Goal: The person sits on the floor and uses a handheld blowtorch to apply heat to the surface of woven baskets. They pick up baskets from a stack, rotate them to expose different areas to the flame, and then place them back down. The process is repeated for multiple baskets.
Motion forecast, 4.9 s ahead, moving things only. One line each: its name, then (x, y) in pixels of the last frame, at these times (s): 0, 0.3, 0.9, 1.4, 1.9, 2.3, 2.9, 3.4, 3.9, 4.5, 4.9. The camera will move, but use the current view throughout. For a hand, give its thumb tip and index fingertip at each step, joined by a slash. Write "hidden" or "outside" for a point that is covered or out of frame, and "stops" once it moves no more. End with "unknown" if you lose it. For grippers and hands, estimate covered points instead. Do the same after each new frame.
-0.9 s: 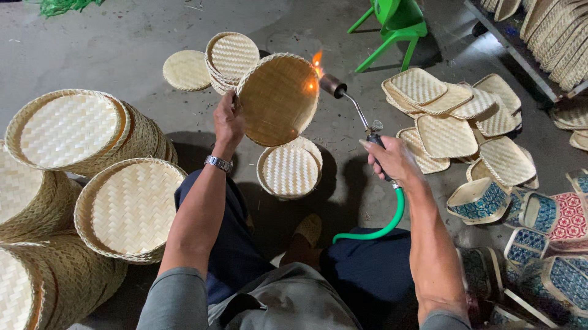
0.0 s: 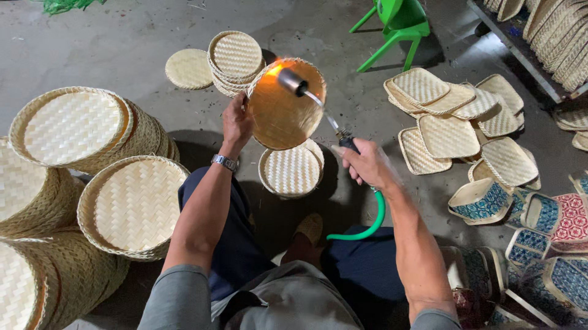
round woven bamboo tray: (286, 104) (287, 98) (279, 79) (276, 73) (300, 98) (329, 125) (326, 151) (331, 147) (324, 152) (324, 153) (320, 155)
blowtorch with green hose: (337, 128) (340, 141) (334, 155) (332, 149) (376, 126) (395, 119) (388, 125) (395, 126) (386, 128) (386, 129) (381, 131)
left hand: (248, 104)/(246, 93) (248, 106)/(247, 92) (244, 102)/(240, 91) (245, 103)/(238, 92) (274, 141)/(273, 132) (272, 138)/(239, 108) (277, 117)/(259, 102) (263, 103)/(253, 88) (328, 133)/(329, 119) (330, 143)/(330, 137) (331, 137)/(329, 132)
right hand: (340, 149)/(347, 160) (341, 159)/(346, 170) (337, 175)/(344, 184) (331, 169)/(342, 181) (358, 141)/(360, 148) (369, 143)/(378, 146) (369, 151)/(378, 154) (374, 151)/(382, 151) (368, 154)/(377, 159) (367, 154)/(377, 159) (362, 157)/(374, 163)

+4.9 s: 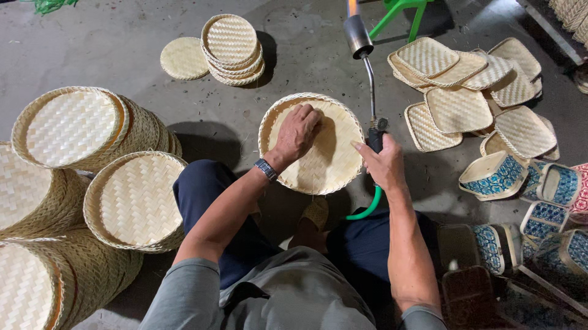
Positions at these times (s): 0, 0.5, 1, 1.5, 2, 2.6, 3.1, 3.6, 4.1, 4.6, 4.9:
round woven bamboo tray: (311, 144) (307, 145) (296, 152) (315, 145) (288, 97) (283, 87) (274, 80) (263, 68) (264, 71) (256, 63) (257, 59)
blowtorch with green hose: (374, 115) (369, 116) (360, 118) (386, 107) (350, 145) (308, 130) (347, 130) (342, 134) (345, 111) (347, 136) (343, 142)
left hand: (323, 125)/(319, 119) (321, 135)/(322, 130) (323, 144)/(324, 146) (273, 129)/(270, 112) (249, 103)/(256, 107) (246, 102)/(251, 104) (241, 103)/(239, 90) (229, 97)/(225, 84) (227, 98)/(224, 87) (224, 98)/(219, 87) (222, 95)/(218, 84)
right hand: (355, 144)/(368, 149) (348, 143)/(363, 146) (341, 145)/(356, 144) (365, 138)/(376, 139) (352, 169)/(358, 178) (314, 154)/(325, 160) (341, 148)/(346, 160) (339, 153)/(342, 164) (339, 131)/(346, 143) (347, 157)/(356, 169) (344, 165)/(352, 174)

